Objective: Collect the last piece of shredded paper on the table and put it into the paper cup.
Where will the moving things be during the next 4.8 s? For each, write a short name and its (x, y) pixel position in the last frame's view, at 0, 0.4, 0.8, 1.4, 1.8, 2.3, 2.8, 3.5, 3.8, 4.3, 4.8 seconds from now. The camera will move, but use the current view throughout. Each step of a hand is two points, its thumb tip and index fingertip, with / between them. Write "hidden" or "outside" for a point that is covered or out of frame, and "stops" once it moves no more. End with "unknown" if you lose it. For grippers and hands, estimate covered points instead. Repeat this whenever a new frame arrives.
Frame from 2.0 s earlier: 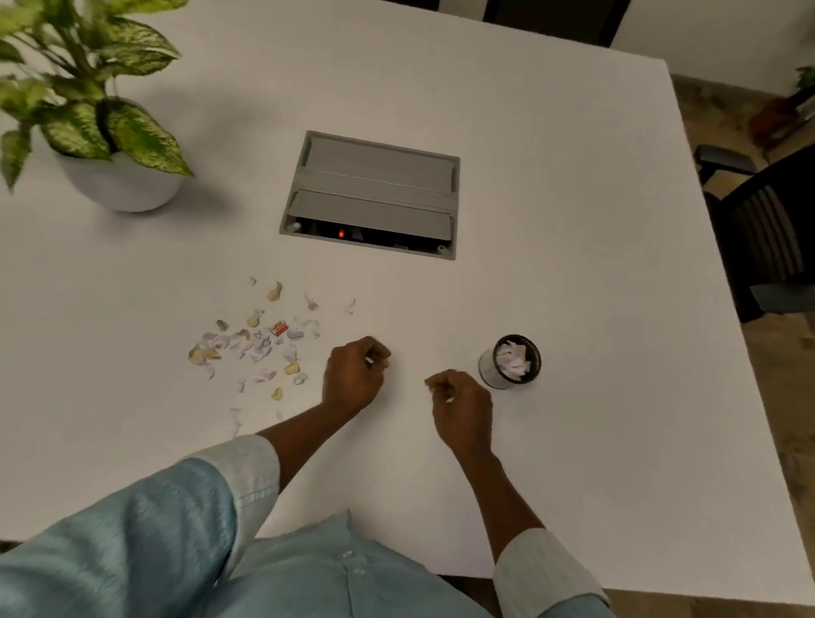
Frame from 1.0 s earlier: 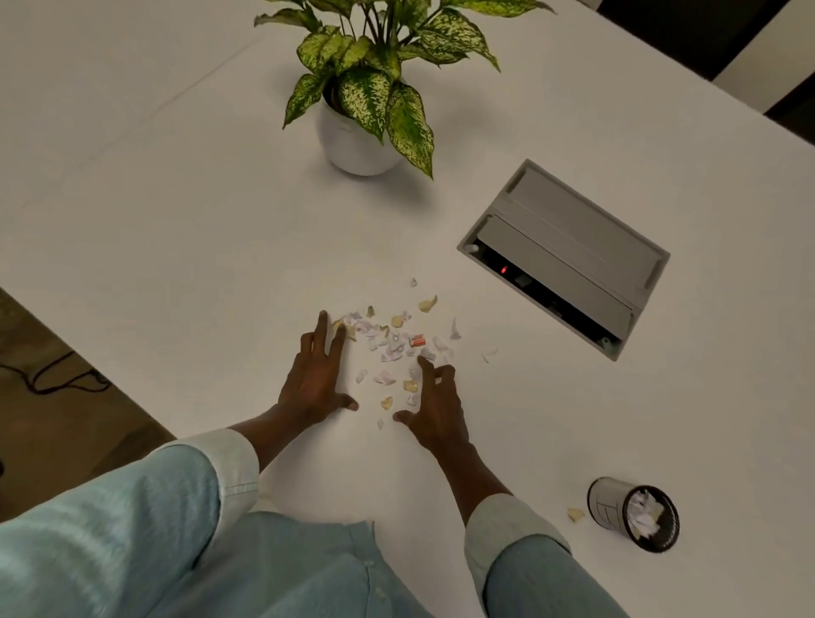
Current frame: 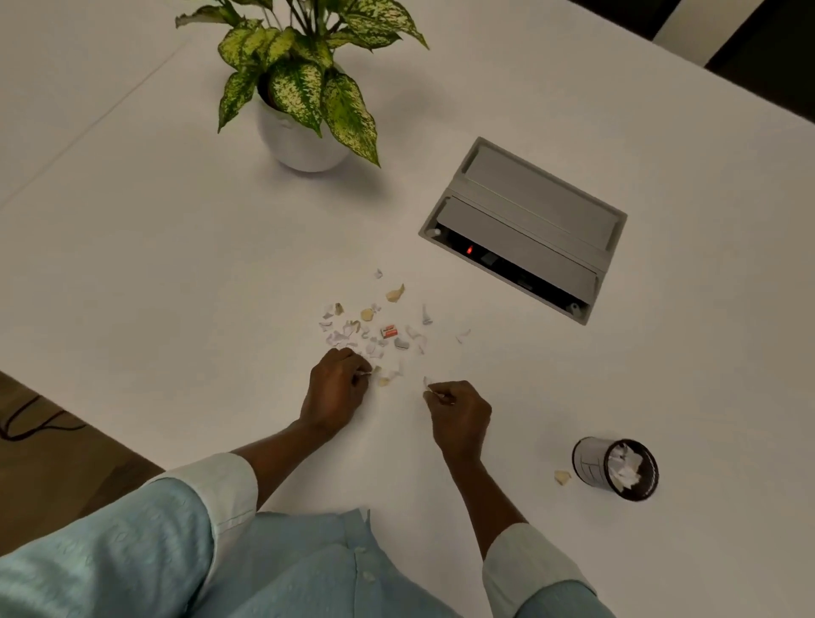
yellow paper scrap: (562, 477) (562, 477) (562, 477) (562, 477) (562, 477) (562, 478) (562, 480) (630, 460) hidden hidden hidden
bunch of shredded paper: (373, 372) (508, 412) (621, 456) (639, 471) hidden hidden hidden hidden hidden hidden hidden
bunch of shredded paper: (433, 389) (538, 442) (641, 484) (650, 484) hidden hidden hidden hidden hidden hidden hidden
left hand: (360, 377)/(366, 374) (503, 417)/(502, 413) (615, 460)/(618, 455) (605, 441)/(622, 445) (467, 474)/(502, 400) (447, 482)/(499, 402) (445, 479)/(499, 401) (446, 468)/(501, 398) (447, 446)/(470, 403) (379, 410)/(370, 364) (368, 390)/(341, 321)
right hand: (427, 396)/(432, 392) (529, 443)/(537, 442) (630, 482)/(638, 487) (667, 501)/(664, 481) (598, 475)/(628, 458) (605, 482)/(598, 477) (554, 515)/(553, 481) (633, 472)/(628, 467) (631, 473)/(636, 454) (445, 421)/(463, 384) (390, 383)/(386, 322)

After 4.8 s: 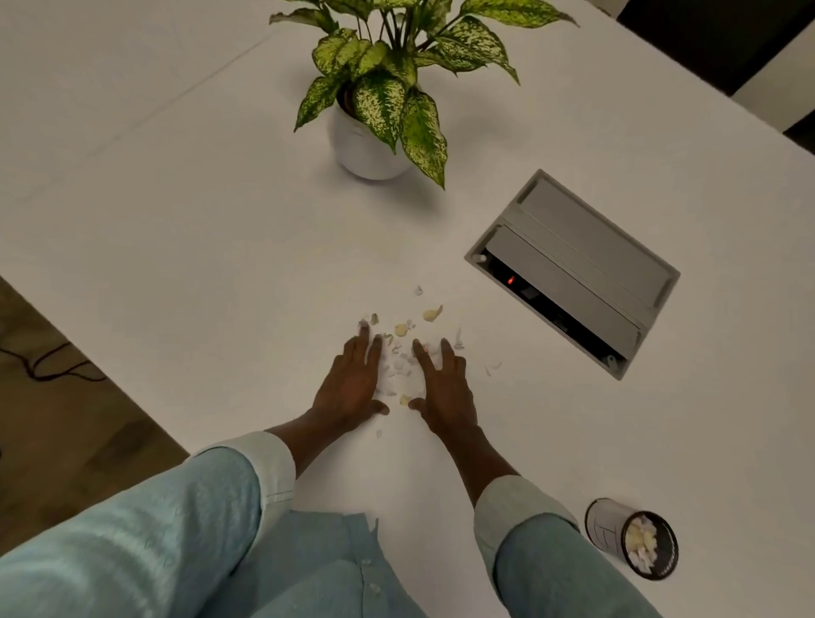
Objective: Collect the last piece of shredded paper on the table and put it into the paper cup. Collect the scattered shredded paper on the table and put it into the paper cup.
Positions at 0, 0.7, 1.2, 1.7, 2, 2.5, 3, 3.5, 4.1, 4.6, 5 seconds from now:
bunch of white paper shreds: (387, 359) (393, 378) (470, 428) (647, 531) (670, 554) hidden hidden hidden hidden hidden hidden
paper shreds with red scrap: (422, 366) (426, 389) (512, 467) (660, 559) (667, 551) (644, 546) (650, 542) stops
small white paper scrap: hidden hidden (479, 442) (479, 442) (479, 442) (479, 442) (479, 442) (475, 441) (601, 509) (654, 541) hidden
left hand: (390, 407)/(377, 333) (378, 386)/(384, 391) (466, 426)/(464, 429) (640, 531)/(638, 526) (657, 546)/(659, 546) (596, 508)/(597, 507) (420, 515)/(450, 421) (410, 511)/(449, 423) stops
right hand: (413, 403)/(421, 342) (428, 398)/(426, 386) (503, 470)/(516, 460) (661, 561)/(677, 559) (680, 573)/(690, 553) (657, 570)/(665, 552) (511, 498)/(515, 476) (490, 470)/(483, 458) (610, 521)/(612, 514) (666, 563)/(665, 552) (608, 544)/(644, 534)

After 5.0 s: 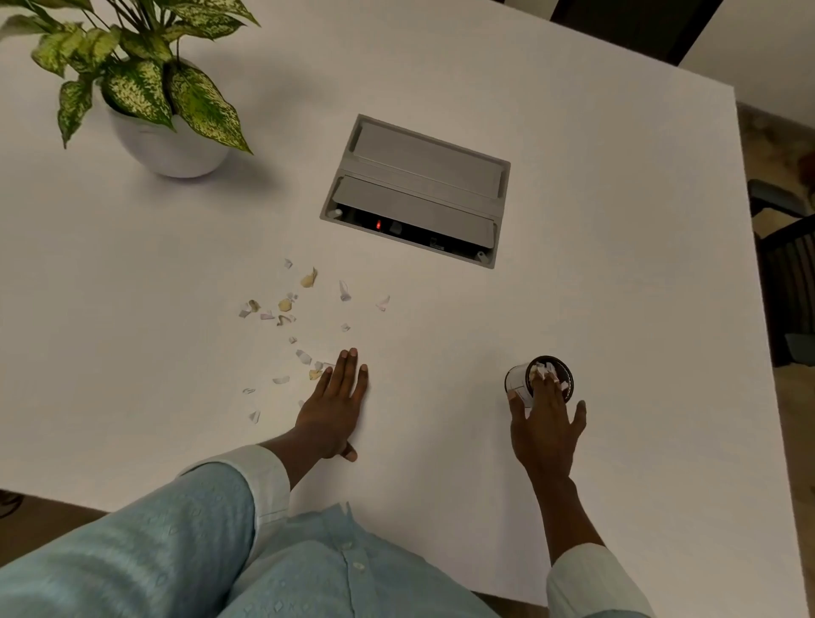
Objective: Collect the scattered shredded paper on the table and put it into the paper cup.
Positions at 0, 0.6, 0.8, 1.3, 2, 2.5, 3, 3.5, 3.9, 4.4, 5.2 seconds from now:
small bunch of white and yellow shreds: (312, 367) (312, 367) (312, 367) (312, 367) (309, 358) (350, 366) (467, 393) (567, 387) (564, 385) hidden hidden
pinch of white paper shreds: (267, 398) (267, 398) (267, 398) (267, 398) (265, 375) (281, 382) (412, 384) (552, 372) (558, 374) hidden hidden
left hand: (360, 457)/(359, 363) (342, 432)/(354, 372) (320, 432)/(317, 385) (284, 434)/(230, 392) (284, 396)/(284, 384) (273, 398)/(283, 396) (399, 391)/(408, 391) (532, 368)/(540, 370) (545, 371)/(545, 371) (419, 400)/(403, 386) (334, 449)/(334, 408)
right hand: (517, 396)/(541, 375) (463, 402)/(467, 380) (388, 415)/(397, 387) (315, 415)/(332, 357) (309, 362)/(299, 360) (347, 367)/(344, 365) (459, 396)/(465, 393) (567, 386)/(570, 384) (569, 384)/(570, 376) (495, 378)/(491, 370) (272, 395)/(266, 379)

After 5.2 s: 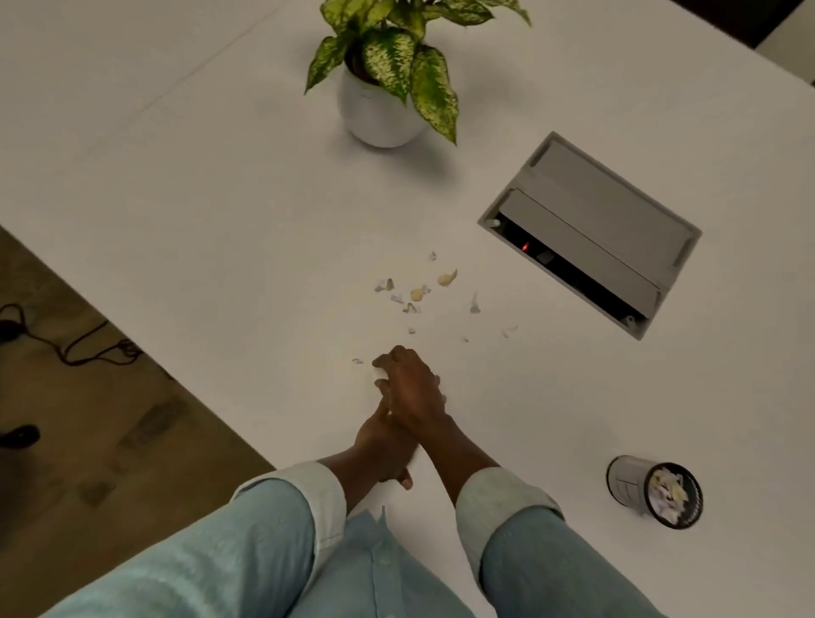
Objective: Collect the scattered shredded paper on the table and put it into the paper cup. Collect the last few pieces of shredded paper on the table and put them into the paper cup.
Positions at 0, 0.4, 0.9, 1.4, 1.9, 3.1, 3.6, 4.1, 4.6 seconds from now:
pinch of white paper shreds: (406, 305) (406, 305) (406, 305) (406, 305) (411, 306) (453, 355) (654, 451) (709, 500) hidden
pinch of white paper shreds: (509, 331) (509, 331) (509, 331) (508, 330) (506, 329) (496, 381) (663, 485) (709, 516) hidden
right hand: (381, 377)/(379, 358) (367, 366)/(362, 364) (368, 364)/(363, 360) (515, 349)/(505, 335) (493, 336)/(511, 318) (491, 382)/(495, 380) (652, 479)/(660, 481) (713, 528)/(715, 514) (658, 503)/(683, 482)

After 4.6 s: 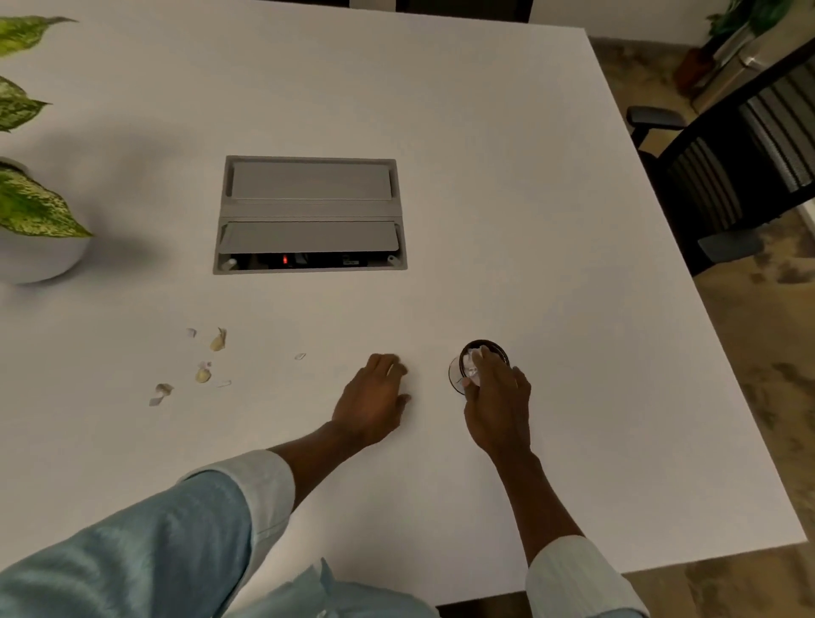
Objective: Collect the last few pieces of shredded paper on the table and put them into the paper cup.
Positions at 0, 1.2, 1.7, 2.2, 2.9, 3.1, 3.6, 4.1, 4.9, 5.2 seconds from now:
handful of yellow and white paper scraps: (202, 370) (202, 370) (202, 370) (202, 370) (206, 376) (224, 382) (167, 451) (173, 472) (189, 458) (184, 456)
left hand: (406, 394)/(403, 368) (205, 426)/(137, 413) (198, 421)/(120, 422) (194, 420)/(118, 425) (198, 423)/(124, 424) (204, 427)/(124, 422) (137, 435)/(173, 437) (151, 448)/(171, 448) (161, 435)/(192, 434) (159, 435)/(177, 436)
right hand: (473, 383)/(478, 354) (306, 369)/(299, 351) (291, 359)/(277, 358) (234, 338)/(210, 323) (203, 371)/(202, 376) (222, 382)/(214, 383) (150, 448)/(139, 449) (236, 399)/(234, 383) (192, 423)/(187, 424) (183, 407)/(155, 413)

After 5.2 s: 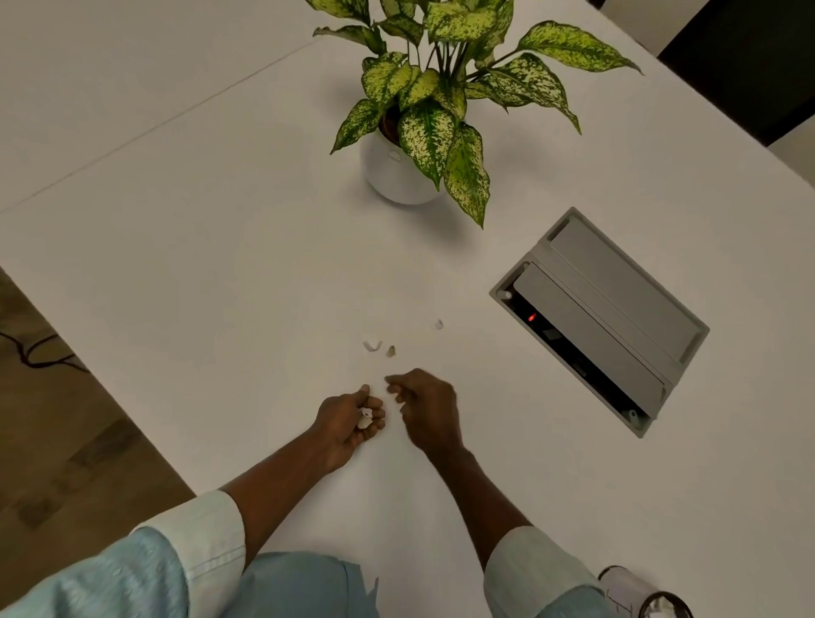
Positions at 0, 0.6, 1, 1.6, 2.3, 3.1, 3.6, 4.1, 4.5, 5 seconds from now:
handful of yellow and white paper scraps: (365, 418) (339, 409) (338, 406) (358, 410) (452, 446) (514, 556) outside outside outside outside
left hand: (368, 389)/(380, 405) (346, 382)/(355, 396) (336, 373)/(355, 395) (349, 376)/(369, 392) (458, 407)/(470, 438) (564, 498)/(559, 505) (483, 602)/(528, 517) (473, 605)/(529, 515) stops
right hand: (409, 395)/(389, 380) (400, 339)/(424, 319) (379, 356)/(365, 337) (361, 398)/(357, 394) (453, 439)/(431, 427) (533, 532)/(510, 508) outside outside outside outside

